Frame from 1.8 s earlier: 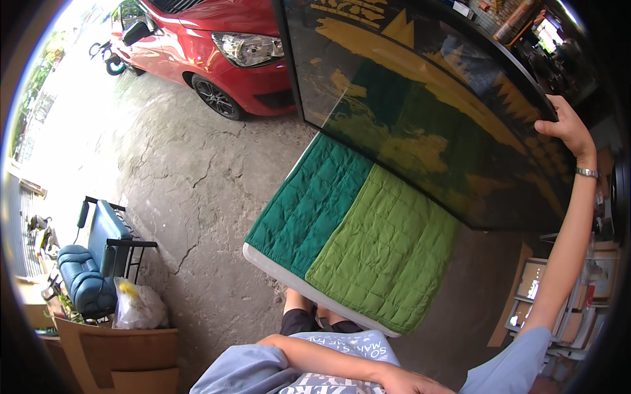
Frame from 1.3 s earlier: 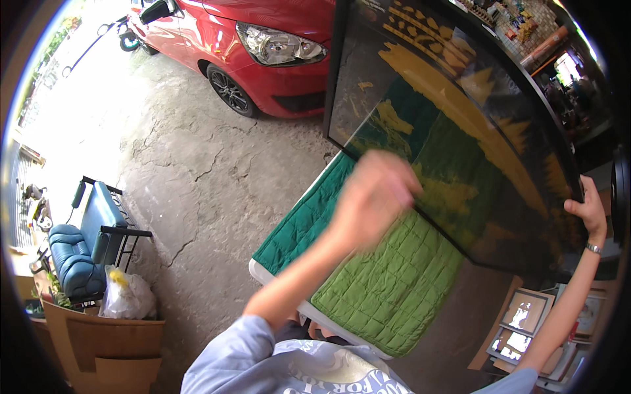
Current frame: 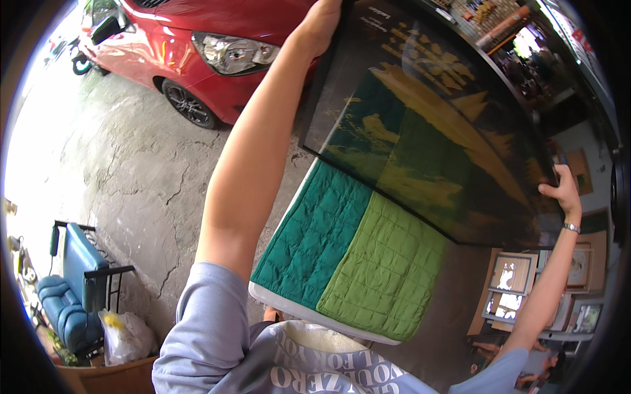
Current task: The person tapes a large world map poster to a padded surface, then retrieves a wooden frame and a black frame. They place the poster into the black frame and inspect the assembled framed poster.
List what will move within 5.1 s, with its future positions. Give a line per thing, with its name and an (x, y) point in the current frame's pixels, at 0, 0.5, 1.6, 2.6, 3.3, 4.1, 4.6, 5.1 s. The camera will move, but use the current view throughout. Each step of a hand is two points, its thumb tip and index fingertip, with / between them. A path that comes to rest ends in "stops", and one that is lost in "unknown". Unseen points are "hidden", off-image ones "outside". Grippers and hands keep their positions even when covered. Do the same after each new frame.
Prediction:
black-framed world map poster: (434, 133) (465, 159) (451, 132) (445, 140) (470, 166) (466, 172) (440, 157) (465, 162)
left hand: outside/(366, 2) outside outside outside (540, 134)/(518, 87) (540, 153)/(511, 104) unknown
right hand: (540, 189)/(548, 169) (530, 173)/(533, 158) (539, 175)/(540, 144) (538, 184)/(536, 166) (537, 188)/(536, 174) (545, 172)/(554, 165) (385, 144)/(399, 121) (484, 243)/(484, 249)

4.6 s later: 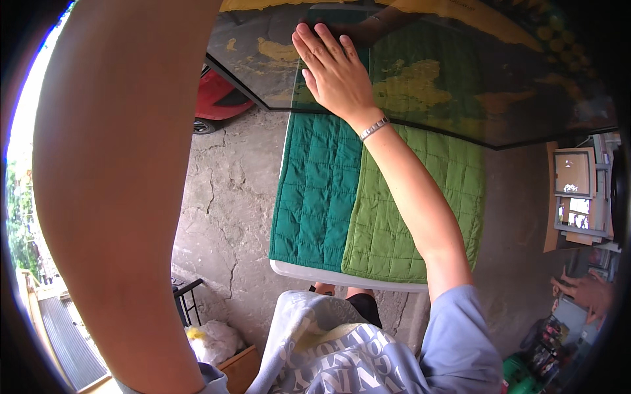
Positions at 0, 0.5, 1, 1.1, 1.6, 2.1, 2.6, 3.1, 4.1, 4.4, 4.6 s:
black-framed world map poster: (389, 44) (400, 32) (437, 51) (439, 52) (397, 50) (406, 62) (417, 99) (398, 141) (374, 210) stops
right hand: (310, 66)/(301, 34) (524, 143)/(528, 151) (578, 148)/(565, 130) (577, 150)/(568, 130) (578, 146)/(567, 129) (577, 160)/(569, 142) (575, 177)/(567, 154) (571, 186)/(555, 182) (506, 205)/(495, 216) (503, 206)/(491, 216) (502, 208)/(490, 218)

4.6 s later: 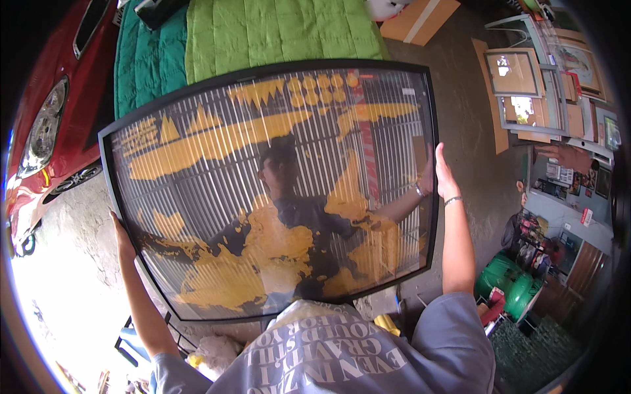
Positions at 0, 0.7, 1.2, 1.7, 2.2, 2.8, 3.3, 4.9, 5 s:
black-framed world map poster: (276, 189) (277, 189) (274, 180) (274, 180) (274, 180) (274, 180) (274, 180) (278, 210) (275, 215)
left hand: (112, 211)/(131, 217) (121, 241)/(136, 241) (193, 323)/(204, 317) (244, 307)/(250, 305) (232, 315)/(239, 313) (258, 313)/(259, 311) (261, 314)/(265, 313) (173, 279)/(186, 274) (172, 279)/(186, 275)
right hand: (441, 144)/(428, 154) (440, 156)/(433, 162) (447, 244)/(445, 248) (350, 290)/(350, 288) (354, 292)/(355, 293) (367, 279)/(364, 281) (365, 281)/(363, 282) (301, 319)/(294, 307) (290, 321)/(278, 311)

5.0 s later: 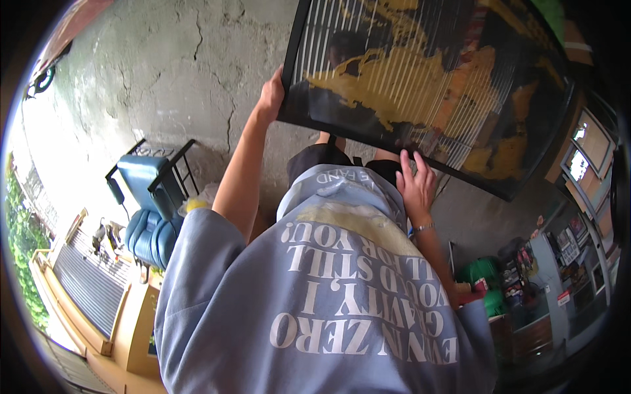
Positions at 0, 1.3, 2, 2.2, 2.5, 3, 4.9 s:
black-framed world map poster: (429, 71) (428, 73) (431, 56) (425, 59) (430, 55) (434, 58) (435, 42)
left hand: (278, 68)/(292, 74) (280, 67)/(294, 69) (275, 64)/(290, 68) (266, 66)/(280, 69) (253, 65)/(265, 67) (228, 70)/(242, 80) (274, 77)/(287, 82)
right hand: (399, 174)/(401, 154) (358, 155)/(345, 132) (392, 158)/(390, 155) (453, 177)/(435, 169) (480, 184)/(470, 166) (504, 194)/(497, 196) (324, 63)/(326, 30)

